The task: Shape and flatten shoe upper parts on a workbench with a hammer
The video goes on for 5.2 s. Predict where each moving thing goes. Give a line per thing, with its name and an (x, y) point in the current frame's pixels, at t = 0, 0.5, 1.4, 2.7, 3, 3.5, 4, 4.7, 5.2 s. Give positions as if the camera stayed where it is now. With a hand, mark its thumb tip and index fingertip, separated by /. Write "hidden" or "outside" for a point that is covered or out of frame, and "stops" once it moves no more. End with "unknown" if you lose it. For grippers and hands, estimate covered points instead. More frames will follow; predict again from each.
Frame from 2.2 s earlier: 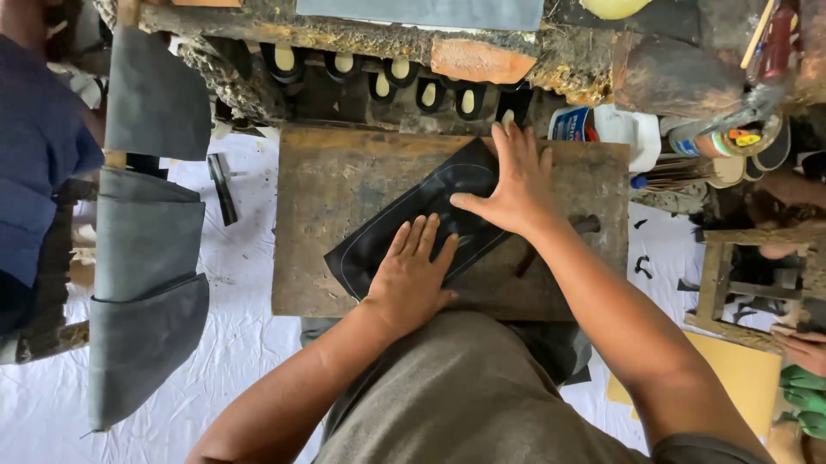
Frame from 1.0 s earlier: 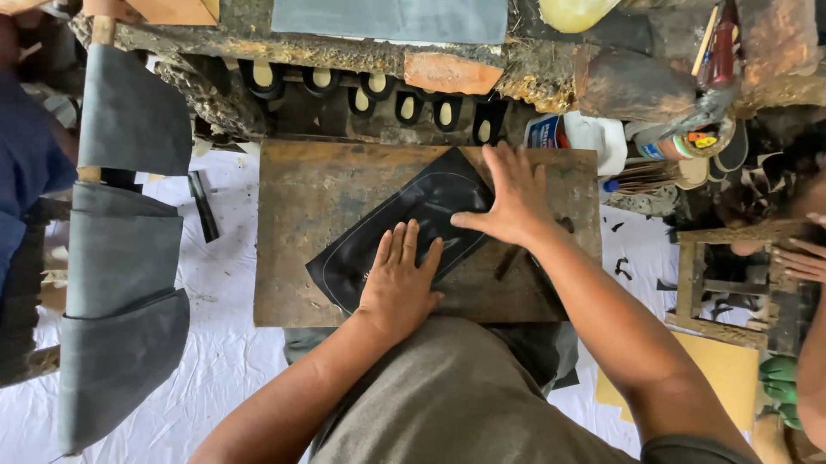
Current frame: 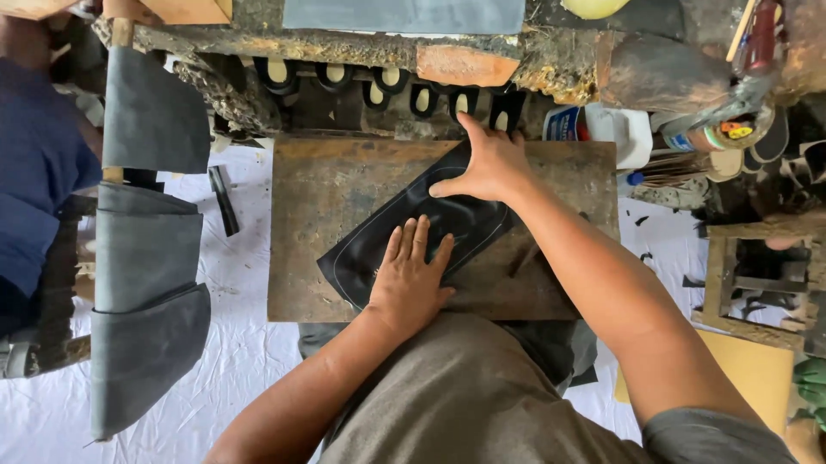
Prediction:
black leather piece with gold logo: (416, 226) (422, 226) (417, 238) (407, 246) (408, 241) (420, 246) (430, 186) (494, 208) (489, 232)
left hand: (452, 294)/(450, 238) (481, 280)/(462, 220) (493, 285)/(486, 233) (504, 307)/(485, 232) (506, 311)/(484, 232) (525, 319)/(524, 287) (476, 300)/(481, 273) (471, 238)/(455, 193) (474, 211)/(461, 192)
right hand: (427, 193)/(459, 117) (449, 187)/(488, 117) (484, 222)/(520, 156) (393, 213)/(399, 143) (385, 192)/(383, 144) (401, 211)/(388, 199) (458, 154)/(462, 164) (501, 212)/(518, 187) (492, 215)/(520, 205)

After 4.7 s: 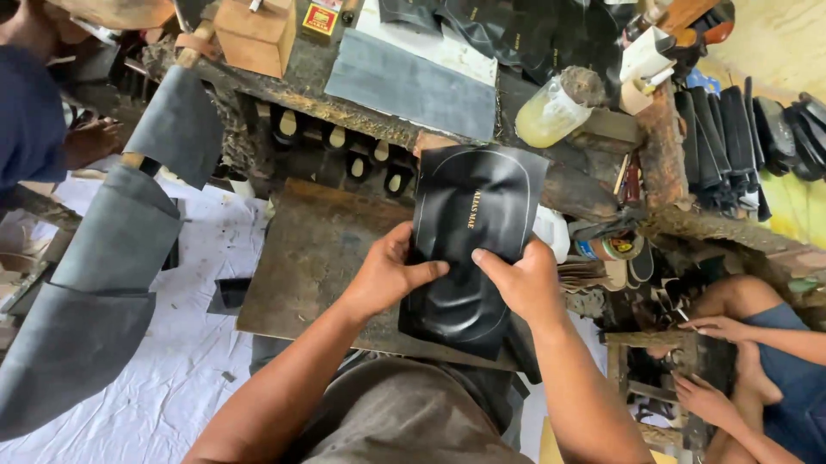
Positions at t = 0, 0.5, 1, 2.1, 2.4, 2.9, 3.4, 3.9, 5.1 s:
black leather piece with gold logo: (470, 249) (466, 264) (468, 269) (465, 279) (456, 278) (455, 282) (451, 288) (448, 287) (445, 281)
left hand: (450, 268)/(441, 232) (457, 244)/(447, 231) (467, 255)/(458, 232) (459, 241)/(449, 233) (451, 241)/(441, 236) (454, 239)/(447, 234) (453, 236)/(445, 224) (459, 235)/(456, 220) (450, 244)/(449, 235)
right hand: (474, 253)/(488, 237) (471, 249)/(491, 246) (471, 254)/(488, 243) (478, 243)/(497, 259) (473, 239)/(493, 247) (477, 240)/(491, 244) (468, 243)/(476, 244) (469, 253)/(478, 246) (466, 241)/(478, 238)

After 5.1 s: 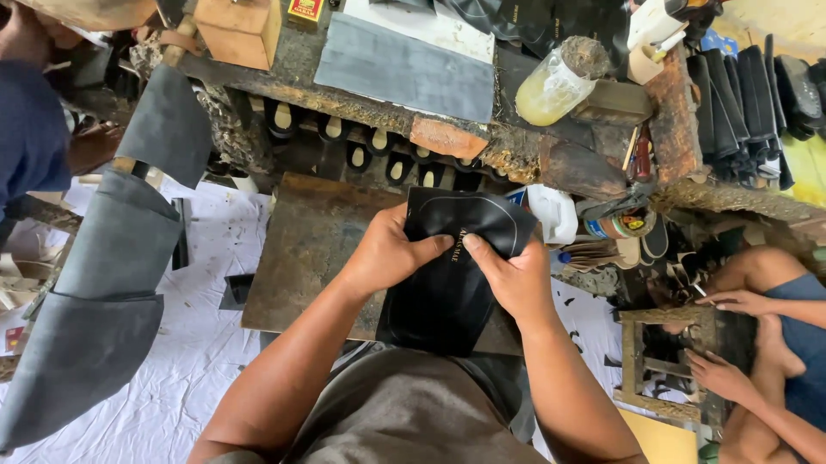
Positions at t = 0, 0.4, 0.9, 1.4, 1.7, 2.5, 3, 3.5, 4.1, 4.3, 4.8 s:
black leather piece with gold logo: (447, 271) (451, 272) (433, 266) (406, 273) (392, 276) (394, 279) (392, 272) (394, 273) (395, 280) (395, 276) (396, 272)
left hand: (450, 232)/(448, 223) (454, 239)/(449, 230) (467, 205)/(455, 211) (455, 186)/(447, 191) (448, 330)/(459, 282) (445, 341)/(459, 295) (448, 335)/(460, 290) stops
right hand: (467, 228)/(480, 224) (469, 223)/(485, 228) (485, 205)/(490, 221) (474, 244)/(472, 254) (462, 243)/(492, 211) (448, 236)/(477, 194) (431, 246)/(442, 203) (425, 253)/(430, 190) (422, 259)/(425, 190) (420, 261)/(410, 194) (425, 246)/(436, 184)

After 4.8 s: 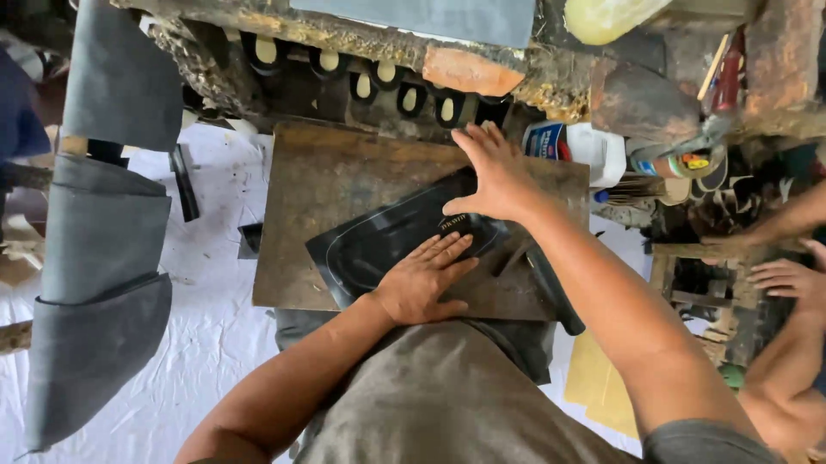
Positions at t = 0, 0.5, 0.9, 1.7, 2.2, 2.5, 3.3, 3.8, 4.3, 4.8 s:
black leather piece with gold logo: (405, 242) (408, 252) (405, 255) (397, 242) (399, 235) (402, 238) (497, 229) (477, 241) (482, 244) (422, 226)
hammer with black handle: (545, 276) (545, 276) (545, 276) (545, 276) (545, 276) (545, 276) hidden hidden hidden (563, 261)
left hand: (466, 313)/(476, 264) (444, 251)/(443, 215) (444, 250)/(424, 204) (396, 290)/(360, 226) (418, 244)/(397, 194) (417, 208)/(404, 193) (465, 217)/(460, 211) (473, 224)/(454, 196) (472, 218)/(450, 195) (389, 211)/(378, 211)
right hand: (438, 215)/(453, 137) (443, 191)/(473, 136) (424, 211)/(431, 170) (405, 235)/(413, 189) (517, 216)/(507, 187) (484, 280)/(480, 256) (497, 226)/(512, 212) (495, 224)/(500, 231) (508, 196)/(519, 186) (552, 280)/(570, 248)

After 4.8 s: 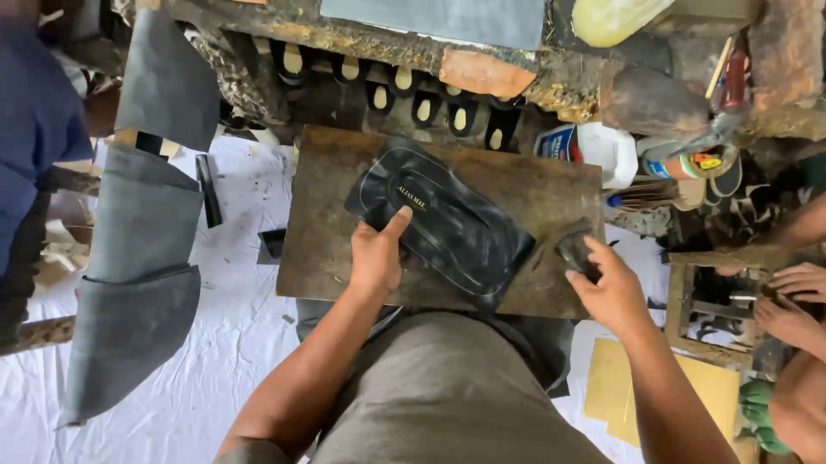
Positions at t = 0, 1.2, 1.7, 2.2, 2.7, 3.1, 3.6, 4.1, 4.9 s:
black leather piece with gold logo: (441, 222) (438, 236) (449, 235) (440, 237) (434, 232) (452, 236) (466, 230) (476, 220) (476, 218)
hammer with black handle: (580, 258) (470, 240) (438, 214) (466, 229) (451, 226) (425, 188) (512, 230) (466, 251) (467, 233)
left hand: (411, 207)/(399, 209) (396, 224)/(381, 215) (392, 223)/(381, 218) (397, 226)/(387, 220) (396, 224)/(388, 222) (388, 197)/(383, 200) (403, 206)/(400, 207) (404, 235)/(401, 233) (417, 208)/(418, 210)
right hand: (569, 275)/(587, 243) (450, 237)/(429, 211) (442, 212)/(413, 210) (447, 226)/(424, 207) (438, 224)/(416, 206) (423, 199)/(408, 203) (485, 244)/(476, 217) (448, 254)/(437, 226) (455, 250)/(440, 236)

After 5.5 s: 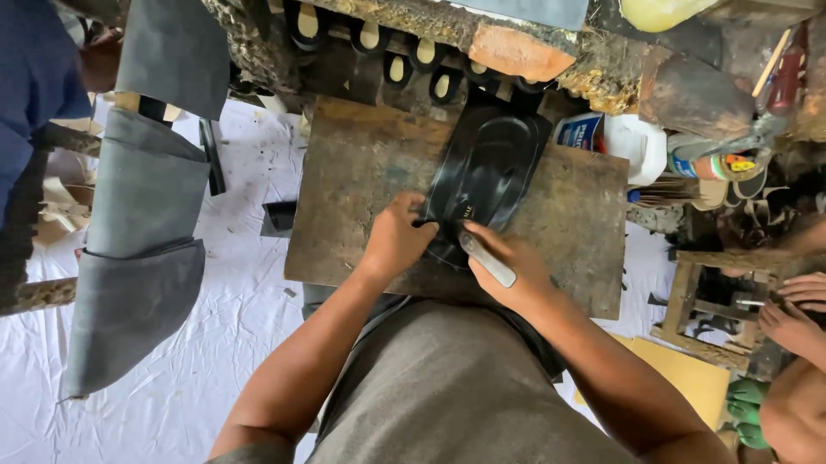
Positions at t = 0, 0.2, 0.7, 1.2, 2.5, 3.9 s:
black leather piece with gold logo: (485, 178) (483, 174) (455, 172) (430, 165) stops
hammer with black handle: (492, 258) (484, 258) (504, 240) (487, 251) (481, 236) (485, 217)
left hand: (436, 224)/(423, 202) (443, 225)/(430, 207) (428, 209)/(423, 213) (431, 227)/(420, 220) (423, 218)/(422, 223) (425, 216)/(421, 220)
right hand: (475, 251)/(464, 226) (470, 250)/(460, 225) (490, 239)/(471, 219) (473, 246)/(461, 216) (467, 233)/(454, 209) (478, 224)/(459, 204)

